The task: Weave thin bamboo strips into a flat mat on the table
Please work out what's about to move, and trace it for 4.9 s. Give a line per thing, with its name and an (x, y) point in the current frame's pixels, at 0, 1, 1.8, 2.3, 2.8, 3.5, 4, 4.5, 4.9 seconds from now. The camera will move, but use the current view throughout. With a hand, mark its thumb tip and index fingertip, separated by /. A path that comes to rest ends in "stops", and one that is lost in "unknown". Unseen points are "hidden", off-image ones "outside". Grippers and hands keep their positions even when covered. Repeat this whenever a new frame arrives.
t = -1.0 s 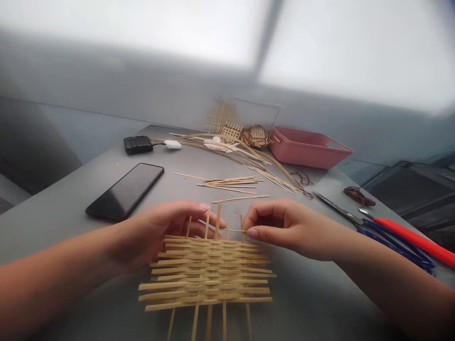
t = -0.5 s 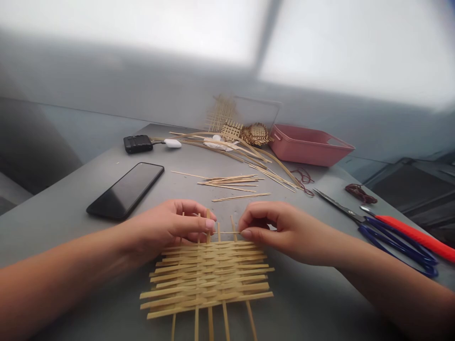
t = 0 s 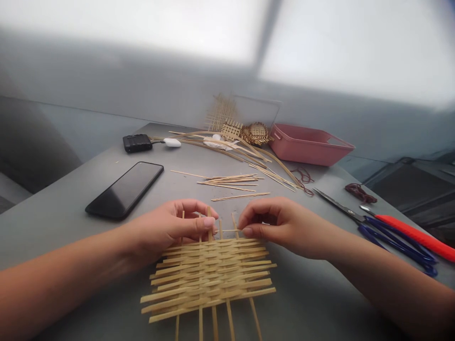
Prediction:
woven bamboo mat with five long ribs: (211, 273) (213, 273) (220, 252) (221, 253) (220, 248) (226, 251) (226, 252) (228, 257) (227, 257)
thin bamboo strip: (229, 230) (229, 230) (231, 218) (230, 219) (229, 215) (226, 223) (227, 224) (229, 228) (229, 228)
left hand: (223, 220)/(214, 221) (226, 221)/(215, 224) (223, 235)/(208, 219) (225, 234)/(211, 220) (223, 232)/(208, 217) (212, 242)/(211, 208) (211, 247)/(215, 219) (212, 251)/(221, 227) (213, 252)/(222, 231)
right hand: (241, 233)/(243, 235) (240, 232)/(248, 227) (243, 223)/(248, 206) (241, 225)/(244, 199) (252, 218)/(261, 224) (250, 227)/(246, 210) (255, 228)/(255, 224) (243, 253)/(250, 234) (246, 252)/(249, 240)

